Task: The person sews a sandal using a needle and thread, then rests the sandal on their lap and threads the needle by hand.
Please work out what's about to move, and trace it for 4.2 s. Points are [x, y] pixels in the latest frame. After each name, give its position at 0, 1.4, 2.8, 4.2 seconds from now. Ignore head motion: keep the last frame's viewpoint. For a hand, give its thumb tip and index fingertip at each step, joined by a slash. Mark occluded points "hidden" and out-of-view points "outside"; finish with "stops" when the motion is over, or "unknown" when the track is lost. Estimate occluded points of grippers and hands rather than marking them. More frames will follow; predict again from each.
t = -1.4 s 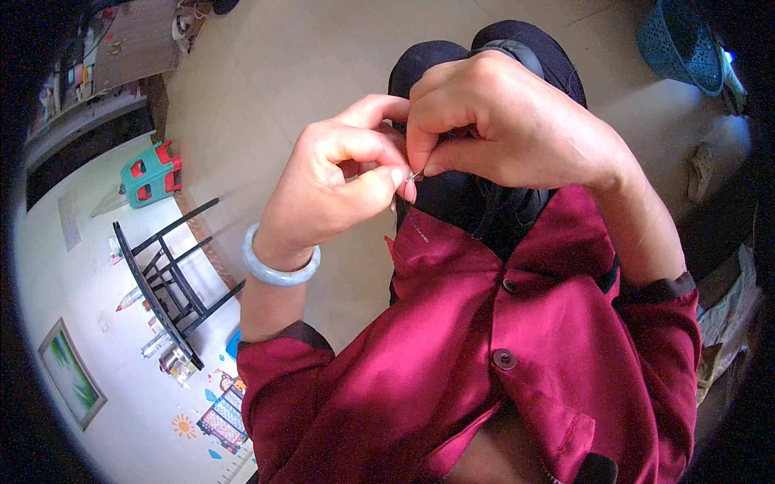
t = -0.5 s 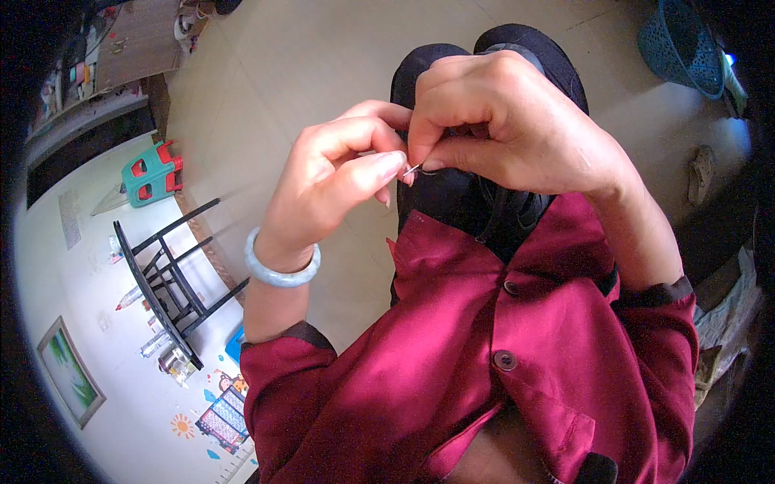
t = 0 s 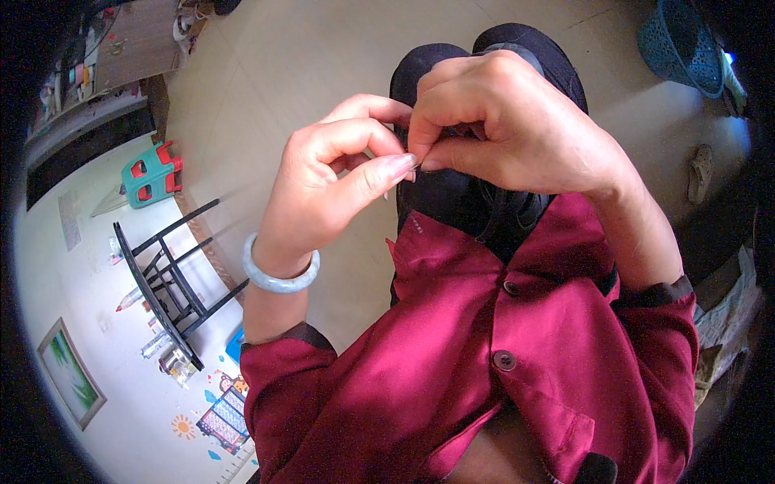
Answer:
sewing needle: [418, 166] [427, 164] [424, 134] [406, 108]
thin dark thread: [409, 200] [390, 152] [402, 147] [378, 112]
left hand: [403, 165]/[399, 174] [323, 104]/[354, 129] [394, 152]/[407, 135] [365, 121]/[348, 66]
right hand: [434, 160]/[423, 146] [450, 159]/[459, 142] [440, 141]/[444, 134] [417, 105]/[422, 114]

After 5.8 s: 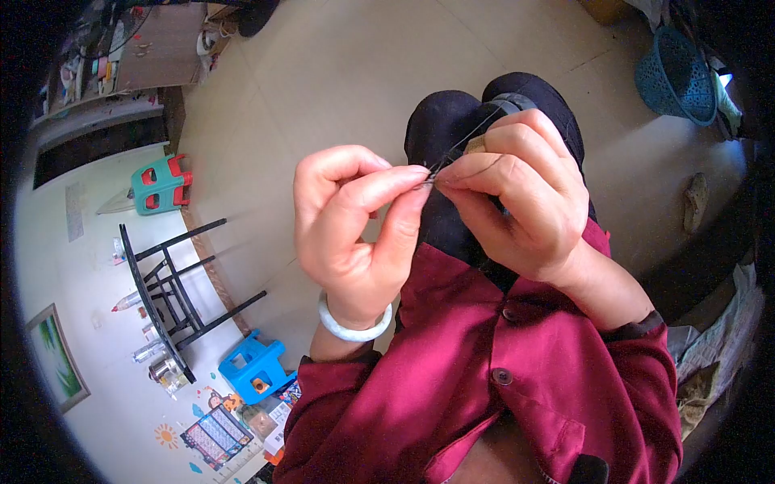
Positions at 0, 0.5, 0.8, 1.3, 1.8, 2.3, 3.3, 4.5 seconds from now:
sewing needle: [431, 180] [424, 180] [425, 177] [445, 151] [516, 72] [629, 14] [499, 99] [623, 47]
thin dark thread: [434, 171] [408, 179] [405, 179] [450, 137] [507, 52] [567, 86] [329, 168] [437, 108]
left hand: [424, 187]/[412, 161] [376, 180]/[382, 167] [366, 172]/[375, 158] [451, 188]/[444, 120] [445, 146]/[418, 93] [471, 200]/[491, 211] [201, 210]/[193, 203] [280, 171]/[310, 175]
right hand: [456, 181]/[463, 171] [455, 179]/[456, 167] [457, 174]/[460, 164] [462, 159]/[461, 160] [524, 83]/[519, 89] [636, 26]/[635, 20] [510, 101]/[512, 109] [635, 44]/[628, 44]

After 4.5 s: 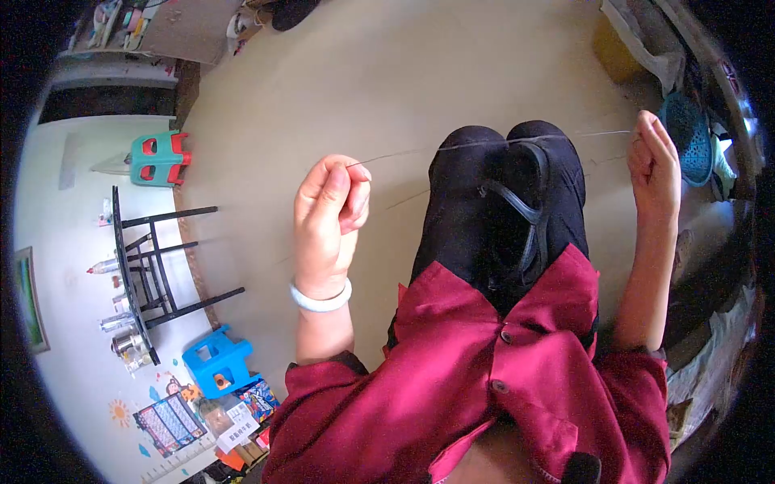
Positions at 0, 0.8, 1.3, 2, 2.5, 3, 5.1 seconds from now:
sewing needle: [637, 117] [473, 155] [499, 150] [530, 147] [481, 227] stops
thin dark thread: [484, 144] [457, 181] [494, 193] [479, 202] [471, 216] [473, 218] [466, 225]
left hand: [334, 167]/[360, 178] [403, 183]/[403, 154] [480, 201]/[478, 196] [422, 182]/[443, 206] [451, 209]/[464, 233] [456, 205]/[459, 236] [476, 252]/[462, 235]
right hand: [648, 116]/[641, 115] [484, 159]/[486, 166] [511, 157]/[513, 158] [539, 151]/[548, 150] [494, 227]/[506, 222] [493, 223]/[507, 215] [493, 226]/[504, 222]

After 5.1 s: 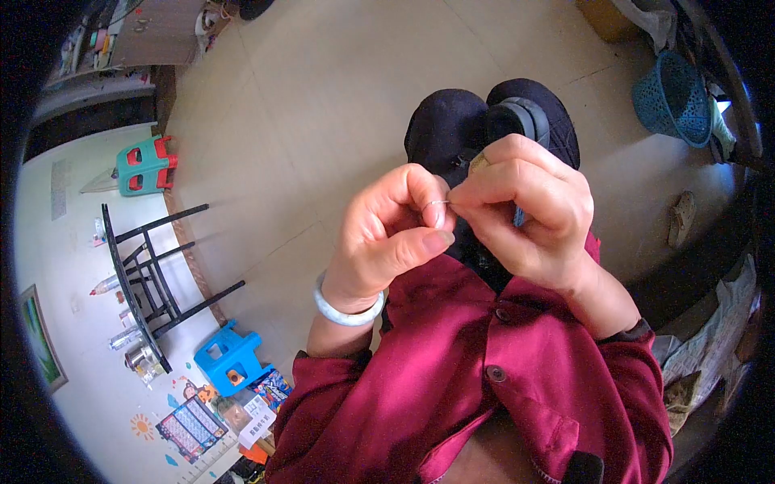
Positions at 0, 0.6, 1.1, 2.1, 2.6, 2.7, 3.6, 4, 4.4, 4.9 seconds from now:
sewing needle: [442, 201] [435, 200] [441, 198] [440, 199] [426, 208] stops
thin dark thread: [429, 206] [423, 205] [421, 190] [422, 204] [416, 212] [416, 213] [417, 215] [417, 212] [414, 218] [415, 211]
left hand: [442, 237]/[426, 217] [439, 240]/[426, 220] [435, 241]/[419, 216] [389, 214]/[426, 233] [386, 215]/[421, 243] [386, 214]/[420, 245] [384, 216]/[419, 247] [387, 214]/[420, 245] [432, 267]/[413, 240] [424, 241]/[412, 232]
right hand: [464, 203]/[475, 198] [461, 202]/[472, 197] [470, 198]/[469, 192] [466, 201]/[468, 189] [451, 203]/[456, 192] [448, 206]/[456, 194] [453, 209]/[457, 196] [454, 206]/[454, 196] stops

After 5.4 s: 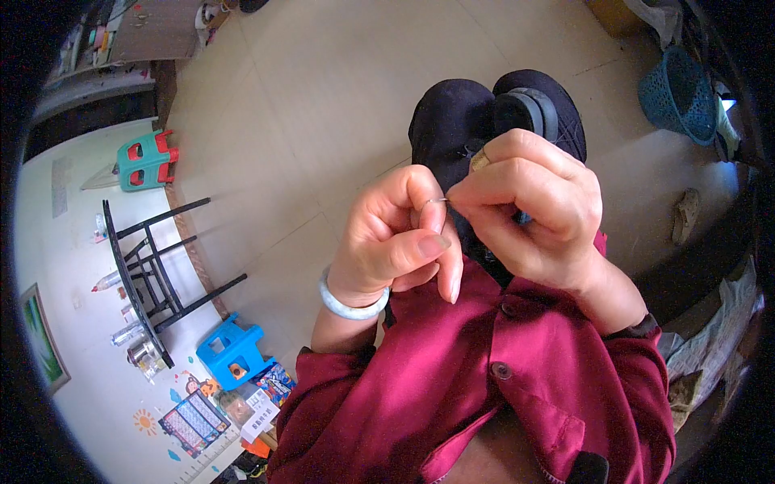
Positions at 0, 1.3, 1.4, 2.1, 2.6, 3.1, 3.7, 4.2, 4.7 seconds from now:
sewing needle: [441, 200] [438, 209] [439, 198] [435, 202] [450, 202] [462, 207] [451, 229] [449, 227] [451, 237]
thin dark thread: [426, 203] [423, 212] [424, 204] [422, 204] [430, 210] [442, 214] [440, 235] [439, 232] [436, 239]
left hand: [434, 239]/[423, 228] [436, 244]/[423, 233] [437, 241]/[423, 231] [431, 244]/[424, 234] [395, 218]/[439, 247] [437, 236]/[466, 233] [445, 250]/[465, 252] [441, 248]/[460, 253] [459, 267]/[454, 258]
right hand: [474, 199]/[473, 194] [468, 202]/[466, 198] [470, 198]/[469, 190] [461, 203]/[470, 195] [475, 201]/[478, 194] [490, 210]/[489, 197] [476, 227]/[473, 210] [476, 230]/[471, 215] [479, 237]/[483, 230]

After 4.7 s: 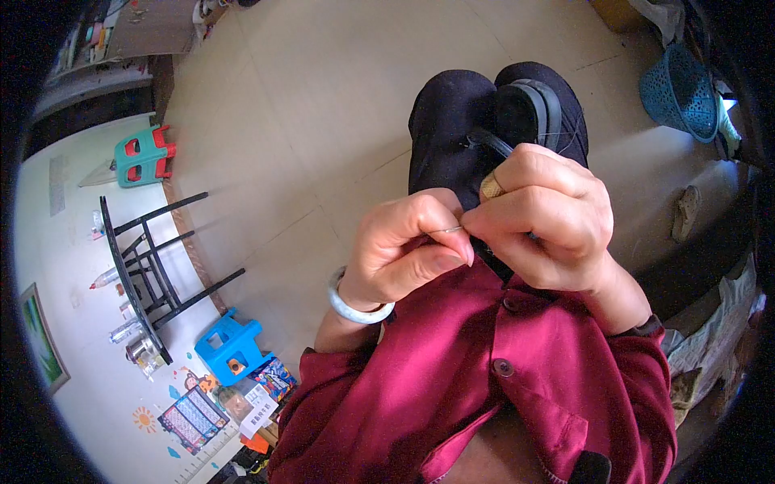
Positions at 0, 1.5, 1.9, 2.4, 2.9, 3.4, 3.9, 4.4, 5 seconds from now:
sewing needle: [454, 229] [456, 222] [460, 221] [459, 224] [457, 221] [460, 237] [457, 247] [447, 245] [449, 249]
thin dark thread: [438, 231] [445, 228] [445, 227] [444, 229] [443, 226] [456, 231] [454, 240] [442, 248] [444, 253]
left hand: [463, 261]/[457, 252] [434, 245]/[460, 256] [448, 251]/[457, 255] [451, 250]/[461, 255] [447, 250]/[461, 256] [433, 231]/[485, 264] [437, 245]/[476, 273] [431, 243]/[459, 271] [436, 248]/[456, 273]
right hand: [483, 229]/[488, 222] [484, 220]/[481, 210] [482, 219]/[483, 209] [482, 220]/[482, 211] [482, 222]/[478, 211] [487, 237]/[478, 227] [488, 242]/[479, 235] [477, 246]/[484, 236] [474, 250]/[475, 244]

